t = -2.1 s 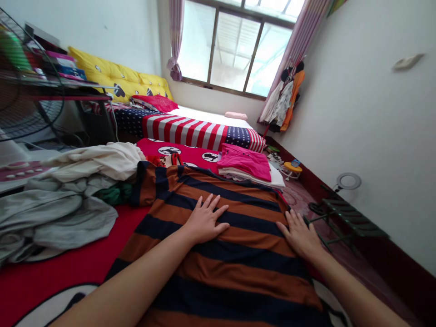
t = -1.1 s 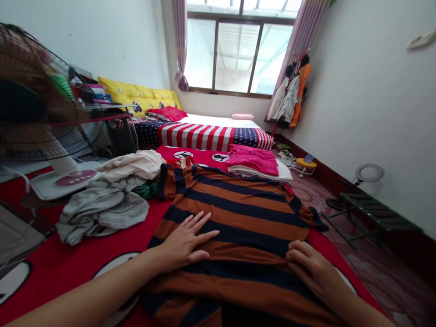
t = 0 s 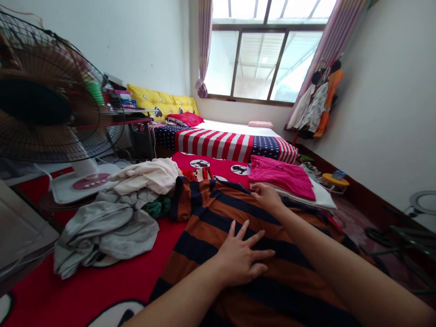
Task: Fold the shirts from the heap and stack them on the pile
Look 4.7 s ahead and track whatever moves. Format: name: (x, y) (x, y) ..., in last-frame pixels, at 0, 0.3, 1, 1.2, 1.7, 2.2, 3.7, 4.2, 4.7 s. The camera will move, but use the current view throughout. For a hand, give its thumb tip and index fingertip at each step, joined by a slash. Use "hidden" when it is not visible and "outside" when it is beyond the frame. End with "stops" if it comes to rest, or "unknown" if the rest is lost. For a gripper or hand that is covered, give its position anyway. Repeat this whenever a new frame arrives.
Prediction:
brown and navy striped shirt: (262, 238) (259, 232) (261, 240) (262, 248) (259, 246) (264, 253) (263, 266) (283, 277) (276, 281)
right hand: (253, 193)/(252, 187) (240, 185)/(240, 185) (244, 188)/(242, 182) (277, 197)/(278, 196) (290, 202)/(293, 201) (264, 218)/(265, 204) (254, 231)/(252, 219) stops

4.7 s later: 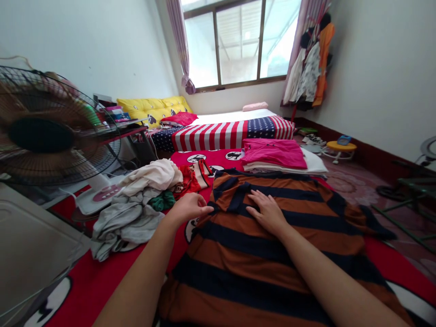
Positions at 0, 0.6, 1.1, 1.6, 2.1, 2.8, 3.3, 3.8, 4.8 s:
brown and navy striped shirt: (269, 241) (270, 241) (268, 247) (273, 247) (286, 244) (278, 230) (274, 219) (274, 223) (277, 229)
left hand: (213, 209)/(205, 211) (193, 250)/(194, 234) (183, 274)/(175, 274) (198, 285)/(202, 259) (256, 313)/(250, 314) (249, 226)/(239, 205) (250, 225)/(239, 204) unknown
right hand: (248, 206)/(247, 196) (248, 206)/(247, 196) (233, 196)/(244, 199) (231, 182)/(231, 183) (256, 188)/(257, 186) (269, 187)/(263, 186) (241, 174)/(243, 175) (229, 171)/(232, 166) (260, 190)/(263, 183)

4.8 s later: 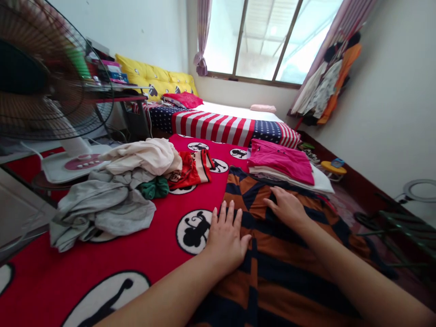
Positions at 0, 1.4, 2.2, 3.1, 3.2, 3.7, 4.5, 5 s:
brown and navy striped shirt: (279, 245) (285, 260) (283, 269) (275, 274) (276, 276) (275, 288) (261, 251) (260, 240)
left hand: (251, 236)/(243, 210) (273, 263)/(283, 265) (266, 248)/(274, 245) (267, 227)/(258, 207) (269, 221)/(262, 208) (269, 199)/(270, 197) (252, 214)/(257, 205) (249, 202)/(245, 181)
right hand: (266, 199)/(269, 191) (378, 253)/(373, 252) (378, 241)/(373, 237) outside outside outside (318, 216)/(313, 210) (303, 201)/(296, 196)

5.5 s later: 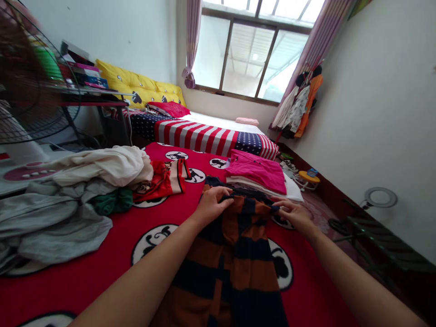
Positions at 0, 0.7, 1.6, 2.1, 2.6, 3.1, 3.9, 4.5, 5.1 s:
brown and navy striped shirt: (232, 253) (231, 250) (231, 255) (230, 255) (230, 266) (226, 295) (227, 319) (234, 315) (235, 226)
left hand: (232, 199)/(230, 199) (218, 194)/(219, 187) (212, 194)/(216, 188) (208, 193)/(214, 187) (232, 215)/(232, 200) (225, 220)/(224, 203) outside unknown
right hand: (275, 210)/(273, 208) (264, 198)/(267, 198) (249, 209)/(248, 200) (251, 210)/(251, 200) (236, 218)/(237, 202) (240, 227)/(241, 210) outside outside (255, 227)/(256, 217)

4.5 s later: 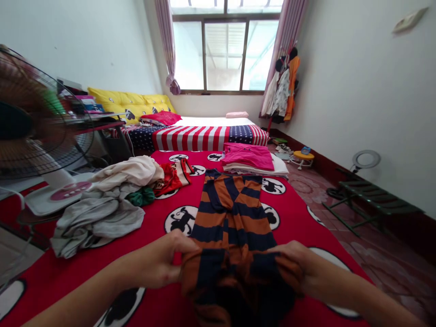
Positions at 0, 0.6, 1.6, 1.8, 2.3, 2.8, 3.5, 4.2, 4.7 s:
brown and navy striped shirt: (233, 232) (233, 196) (236, 223) (236, 221) (234, 224) (233, 226) (226, 227) (228, 225) (234, 226)
right hand: (273, 271)/(259, 264) (248, 194)/(249, 188) (238, 199)/(243, 194) (234, 201)/(238, 198) (237, 195)/(242, 191) (233, 200)/(242, 205) (231, 188)/(232, 174) (253, 247)/(255, 240) (265, 216)/(266, 214)

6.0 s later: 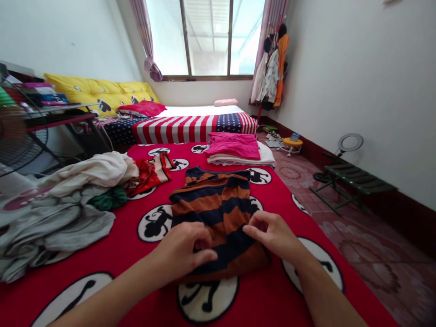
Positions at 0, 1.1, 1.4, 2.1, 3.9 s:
left hand: (214, 249)/(209, 247) (180, 231)/(170, 239) (178, 211)/(178, 199) (184, 214)/(190, 192) (174, 247)/(169, 260)
right hand: (245, 229)/(252, 234) (267, 256)/(275, 261) (218, 201)/(215, 197) (202, 194)/(190, 187) (185, 179)/(192, 178)

